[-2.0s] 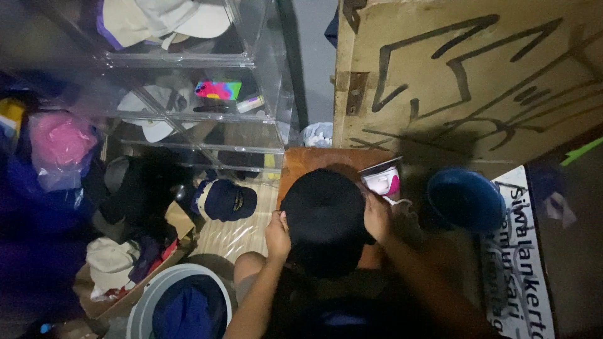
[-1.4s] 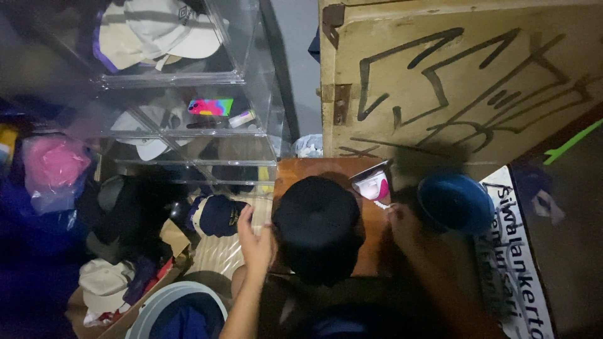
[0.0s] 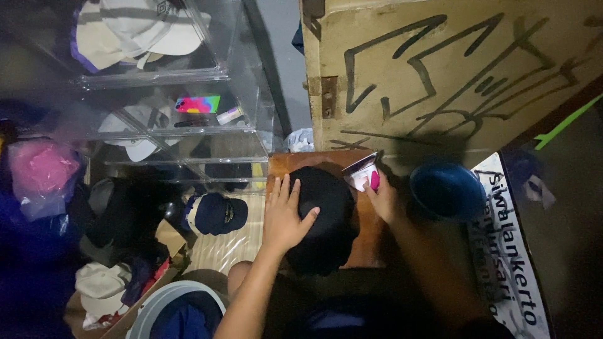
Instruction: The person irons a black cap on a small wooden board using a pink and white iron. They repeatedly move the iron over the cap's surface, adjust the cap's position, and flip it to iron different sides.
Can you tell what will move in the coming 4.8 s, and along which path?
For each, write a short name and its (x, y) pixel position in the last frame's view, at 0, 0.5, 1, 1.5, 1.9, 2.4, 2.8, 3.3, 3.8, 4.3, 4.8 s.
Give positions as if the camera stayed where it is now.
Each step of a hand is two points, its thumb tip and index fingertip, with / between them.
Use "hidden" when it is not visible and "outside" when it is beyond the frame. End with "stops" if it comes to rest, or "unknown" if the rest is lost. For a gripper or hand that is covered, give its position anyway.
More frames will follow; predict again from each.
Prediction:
pink and white iron: (364, 172) (366, 166) (365, 165) (366, 165) (367, 164) (421, 103) (369, 182) (330, 192) (331, 180) (332, 196) (335, 203)
right hand: (368, 184)/(379, 169) (368, 177)/(380, 164) (369, 177)/(380, 164) (370, 177)/(381, 164) (371, 175)/(381, 169) (436, 123)/(444, 116) (363, 162)/(370, 163) (326, 179)/(331, 171) (326, 157)/(335, 159) (328, 177)/(340, 187) (326, 176)/(338, 182)

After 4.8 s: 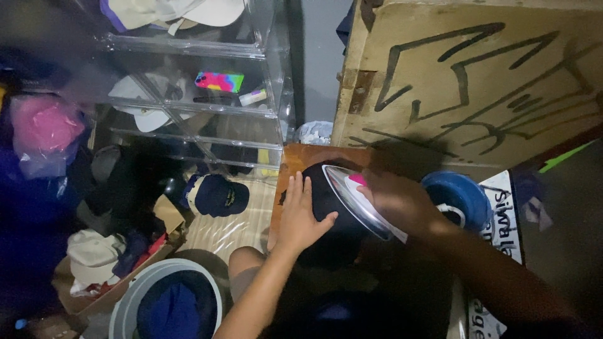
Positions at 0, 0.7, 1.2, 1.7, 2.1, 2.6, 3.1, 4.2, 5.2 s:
pink and white iron: (359, 201) (364, 208) (343, 180) (347, 185) (353, 194) (342, 176) (365, 214) (333, 177) (308, 169)
left hand: (336, 214)/(308, 179) (334, 213)/(305, 178) (325, 206)/(305, 177) (327, 209)/(307, 179) (326, 208)/(306, 179) (326, 210)/(305, 181) (325, 210)/(304, 180) (318, 209)/(284, 182) (317, 211)/(284, 183)
right hand: (353, 172)/(361, 180) (364, 198)/(379, 201) (341, 161)/(351, 160) (346, 170)/(354, 167) (359, 182)/(368, 176) (340, 158)/(348, 153) (371, 208)/(378, 199) (330, 166)/(335, 159) (296, 158)/(300, 148)

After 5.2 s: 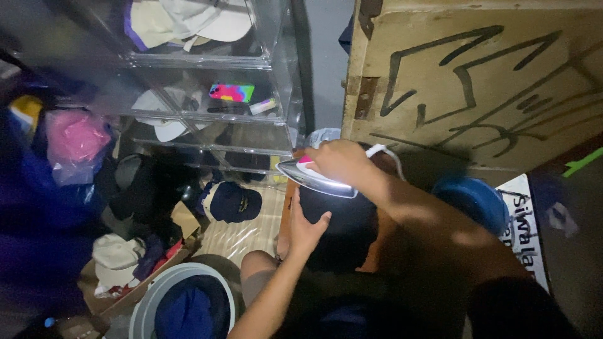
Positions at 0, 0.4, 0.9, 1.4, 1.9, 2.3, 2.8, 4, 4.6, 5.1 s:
pink and white iron: (318, 175) (350, 184) (321, 174) (313, 174) (312, 173) (312, 175) (320, 169) (337, 178) (364, 189) (395, 237)
left hand: (328, 217)/(296, 190) (327, 217)/(293, 191) (328, 217)/(295, 190) (325, 216)/(294, 190) (326, 216)/(294, 190) (327, 217)/(293, 191) (325, 215)/(293, 189) (325, 216)/(293, 187) (325, 216)/(298, 189) (304, 191)/(303, 177)
right hand: (306, 165)/(311, 155) (347, 175)/(349, 165) (309, 166)/(313, 155) (300, 165)/(311, 157) (298, 163)/(314, 157) (297, 166)/(311, 156) (305, 156)/(318, 147) (323, 160)/(342, 155) (363, 169)/(378, 169) (407, 219)/(403, 221)

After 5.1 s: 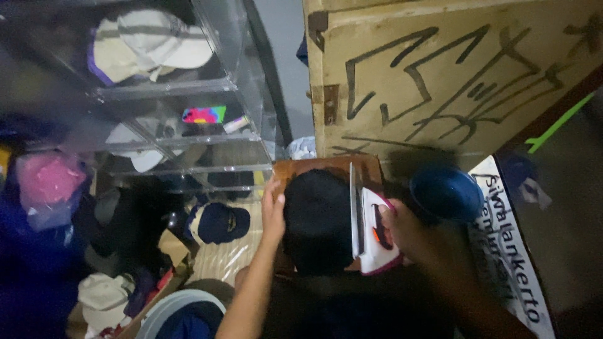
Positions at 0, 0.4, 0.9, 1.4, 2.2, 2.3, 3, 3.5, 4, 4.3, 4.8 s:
pink and white iron: (373, 224) (371, 184) (349, 195) (343, 197) (322, 179) (321, 179) (323, 178) stops
left hand: (281, 193)/(280, 181) (309, 236)/(279, 220) (325, 250)/(273, 208) (327, 248)/(273, 213) (324, 246)/(274, 213) (323, 246)/(273, 214) (280, 190)/(282, 189) (277, 195)/(280, 199) (288, 220)/(259, 199) (325, 240)/(269, 210) (325, 244)/(272, 210)
right hand: (381, 206)/(379, 209) (388, 171)/(384, 177) (349, 178)/(358, 175) (343, 175)/(352, 178) (309, 159)/(322, 159) (308, 162)/(319, 157) (315, 157)/(327, 155) (318, 157)/(325, 153) (321, 158)/(329, 156) stops

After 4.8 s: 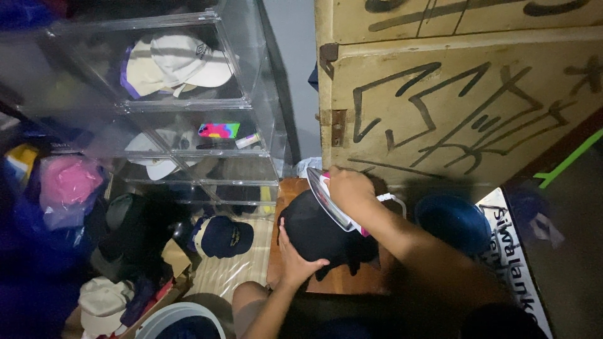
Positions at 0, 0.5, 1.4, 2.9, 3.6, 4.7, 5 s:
pink and white iron: (334, 199) (336, 201) (344, 215) (345, 202) (339, 193) (351, 222) (350, 213)
right hand: (326, 181)/(336, 177) (328, 182)/(338, 176) (342, 199)/(351, 199) (343, 184)/(352, 182) (335, 172)/(343, 171) (352, 207)/(361, 209) (352, 196)/(358, 196)

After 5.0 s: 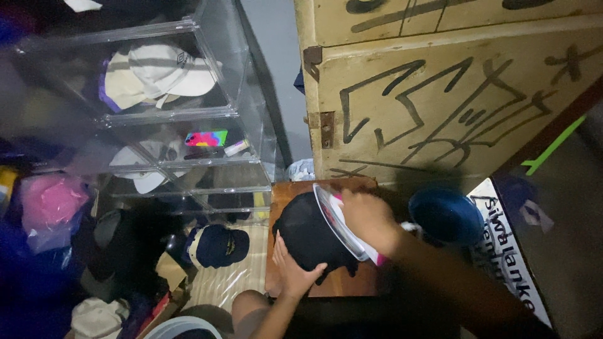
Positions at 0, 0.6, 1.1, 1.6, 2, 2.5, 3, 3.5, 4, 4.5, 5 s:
pink and white iron: (344, 221) (353, 243) (331, 210) (314, 197) (348, 231) (337, 215) (378, 250) (359, 231) (360, 226) (337, 222) (341, 227)
left hand: (325, 263)/(279, 237) (325, 264)/(279, 237) (323, 265)/(277, 239) (324, 265)/(278, 239) (327, 267)/(282, 241) (325, 266)/(280, 240) (279, 223)/(273, 199) (297, 238)/(276, 223) (330, 272)/(275, 233) (331, 266)/(278, 237) (331, 291)/(326, 270)
right hand: (344, 204)/(351, 204) (354, 234)/(363, 232) (326, 192)/(333, 189) (309, 185)/(315, 175) (346, 220)/(361, 216) (334, 198)/(343, 198) (388, 227)/(381, 233) (379, 218)/(370, 223) (367, 203)/(369, 204) (336, 204)/(346, 203) (342, 212)/(352, 215)

